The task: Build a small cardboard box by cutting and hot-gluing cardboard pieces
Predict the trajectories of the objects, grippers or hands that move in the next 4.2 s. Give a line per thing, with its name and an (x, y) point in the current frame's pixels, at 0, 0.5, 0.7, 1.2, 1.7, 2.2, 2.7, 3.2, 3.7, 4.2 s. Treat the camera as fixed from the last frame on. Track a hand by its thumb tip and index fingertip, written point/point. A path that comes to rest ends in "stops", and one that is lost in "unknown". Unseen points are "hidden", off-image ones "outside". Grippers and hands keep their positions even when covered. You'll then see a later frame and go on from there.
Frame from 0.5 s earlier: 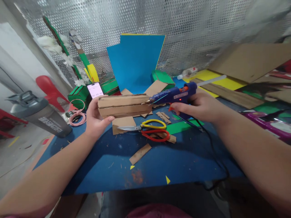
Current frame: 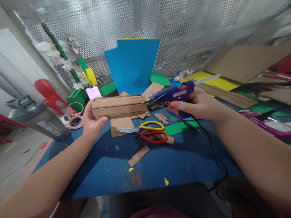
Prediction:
long brown cardboard box: (119, 107) (116, 104) (116, 103) (122, 104) (133, 114) (134, 116) (134, 117) (133, 117) stops
blue hot glue gun: (175, 94) (178, 90) (180, 87) (185, 82) (170, 111) (163, 119) (163, 118) (165, 114) (168, 110) (170, 109)
left hand: (105, 121)/(99, 100) (99, 117)/(95, 100) (102, 119)/(94, 98) (117, 124)/(101, 98) (128, 128)/(121, 107) (126, 128)/(128, 111) (126, 128)/(129, 112) (130, 130)/(125, 111) (128, 130)/(123, 110) (125, 129)/(124, 113)
right hand: (166, 104)/(176, 112) (167, 101)/(178, 109) (169, 98)/(178, 104) (172, 92)/(177, 99) (162, 122)/(160, 125) (156, 130)/(153, 132) (154, 131)/(158, 135) (156, 126)/(155, 127) (160, 121)/(162, 122) (162, 120)/(161, 121)

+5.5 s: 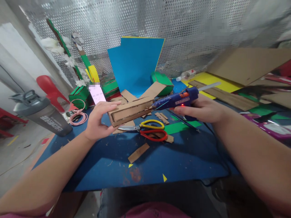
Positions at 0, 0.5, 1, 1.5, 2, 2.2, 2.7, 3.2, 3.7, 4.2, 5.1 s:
long brown cardboard box: (130, 111) (130, 110) (130, 111) (129, 112) (130, 111) (131, 111) (136, 114) (136, 114) (136, 114) (134, 113) (136, 114)
blue hot glue gun: (178, 99) (180, 97) (180, 97) (184, 94) (189, 90) (196, 84) (163, 116) (162, 116) (164, 114) (168, 109) (162, 116)
left hand: (124, 127)/(118, 107) (123, 126)/(115, 106) (122, 126)/(117, 107) (121, 126)/(114, 107) (121, 126)/(115, 107) (125, 125)/(119, 106) (127, 123)/(129, 110) (127, 124)/(129, 111) (129, 126)/(127, 110) (128, 126)/(126, 108) (129, 125)/(130, 111)
right hand: (169, 110)/(173, 113) (172, 108)/(174, 112) (172, 108)/(171, 108) (175, 104)/(186, 107) (182, 100)/(184, 103) (192, 97)/(182, 102) (158, 126)/(153, 128) (155, 127)/(155, 130) (156, 125)/(152, 125) (160, 119)/(169, 124) (157, 125)/(155, 127)

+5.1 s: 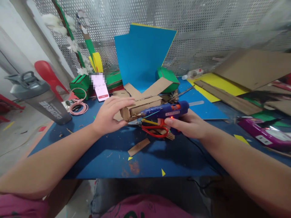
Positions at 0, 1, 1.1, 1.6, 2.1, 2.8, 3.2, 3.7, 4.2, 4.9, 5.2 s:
long brown cardboard box: (140, 108) (141, 107) (141, 106) (140, 105) (138, 103) (139, 101) (140, 101) (139, 102) stops
blue hot glue gun: (167, 111) (175, 102) (175, 101) (179, 98) (182, 94) (190, 90) (194, 87) (197, 85) (204, 82) (201, 83) (199, 86)
left hand: (131, 118)/(135, 103) (131, 120)/(132, 102) (131, 121)/(132, 101) (131, 120)/(128, 100) (128, 117)/(126, 100) (126, 117)/(124, 104) (126, 117)/(125, 104) (124, 116)/(121, 104) stops
right hand: (162, 120)/(158, 123) (166, 112)/(176, 117) (166, 111)/(177, 117) (170, 107)/(179, 115) (174, 103)/(177, 109) (180, 101)/(181, 101) (185, 97)/(187, 100) (189, 94)/(194, 99) (197, 89)/(199, 93) (193, 92)/(198, 94) (189, 95)/(195, 95)

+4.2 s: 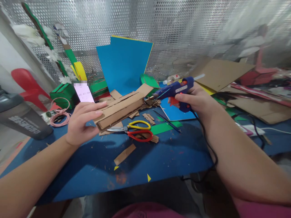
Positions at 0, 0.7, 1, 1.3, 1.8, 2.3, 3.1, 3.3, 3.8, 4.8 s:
long brown cardboard box: (120, 111) (119, 111) (120, 112) (122, 112) (124, 113) stops
blue hot glue gun: (176, 90) (174, 91) (172, 94) (168, 98) (166, 102) (166, 103) (166, 103) (165, 105) (165, 104) (168, 101)
left hand: (107, 125)/(103, 114) (107, 126)/(103, 113) (109, 126)/(102, 113) (108, 126)/(103, 114) (109, 128)/(108, 119) (108, 131)/(110, 123) (109, 130)/(108, 120) (109, 130)/(109, 119) (109, 129)/(110, 119) (109, 130)/(108, 120)
right hand: (170, 97)/(174, 99) (168, 99)/(173, 100) (165, 102)/(170, 102) (161, 107)/(166, 109) (158, 112)/(166, 112) (158, 113)/(167, 117) (162, 112)/(165, 114) (161, 113)/(162, 114) (161, 112)/(161, 113) (164, 109)/(167, 113)

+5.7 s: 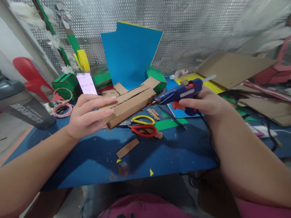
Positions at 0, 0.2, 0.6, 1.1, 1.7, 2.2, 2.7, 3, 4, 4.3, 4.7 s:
long brown cardboard box: (130, 106) (128, 105) (122, 103) (127, 106) (130, 115) (130, 119) (129, 116) (129, 114) (128, 112) (127, 110) (127, 109)
blue hot glue gun: (182, 93) (185, 90) (197, 79) (187, 79) (164, 108) (159, 112) (161, 108) (165, 105) (167, 103) (168, 101) (171, 98)
left hand: (112, 122)/(113, 114) (110, 123)/(111, 111) (110, 120)/(102, 103) (116, 124)/(107, 96) (125, 129)/(119, 103) (126, 131)/(120, 107) (124, 131)/(115, 105) (121, 130)/(111, 104) (119, 129)/(108, 103) (119, 128)/(107, 102) (117, 127)/(103, 100)
right hand: (173, 103)/(177, 103) (177, 99)/(179, 102) (190, 87)/(186, 94) (182, 87)/(177, 97) (152, 118)/(154, 120) (150, 121)/(153, 123) (153, 116)/(158, 119) (156, 114)/(160, 114) (158, 112)/(159, 112) (159, 110)/(160, 110) (161, 107)/(164, 110)

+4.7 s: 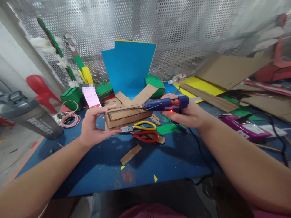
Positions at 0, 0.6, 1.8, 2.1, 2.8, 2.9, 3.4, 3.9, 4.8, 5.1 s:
long brown cardboard box: (128, 116) (128, 116) (128, 116) (127, 114) (126, 113) (125, 113) (126, 114) (125, 112) stops
blue hot glue gun: (168, 104) (170, 104) (172, 102) (172, 100) (176, 97) (176, 97) (174, 99) (176, 96) (177, 95) (173, 96)
left hand: (120, 134)/(106, 110) (120, 133)/(106, 110) (120, 134)/(106, 111) (119, 132)/(104, 110) (119, 132)/(101, 110) (120, 131)/(101, 110) (119, 131)/(102, 110) (119, 131)/(100, 109) (116, 128)/(97, 108) (117, 128)/(96, 107)
right hand: (159, 113)/(164, 116) (162, 113)/(163, 116) (163, 112)/(165, 112) (165, 109)/(160, 109) (168, 106)/(167, 109) (168, 106)/(167, 109) (166, 108)/(164, 111) (166, 106)/(166, 107) (168, 104)/(167, 104) (164, 104)/(172, 105)

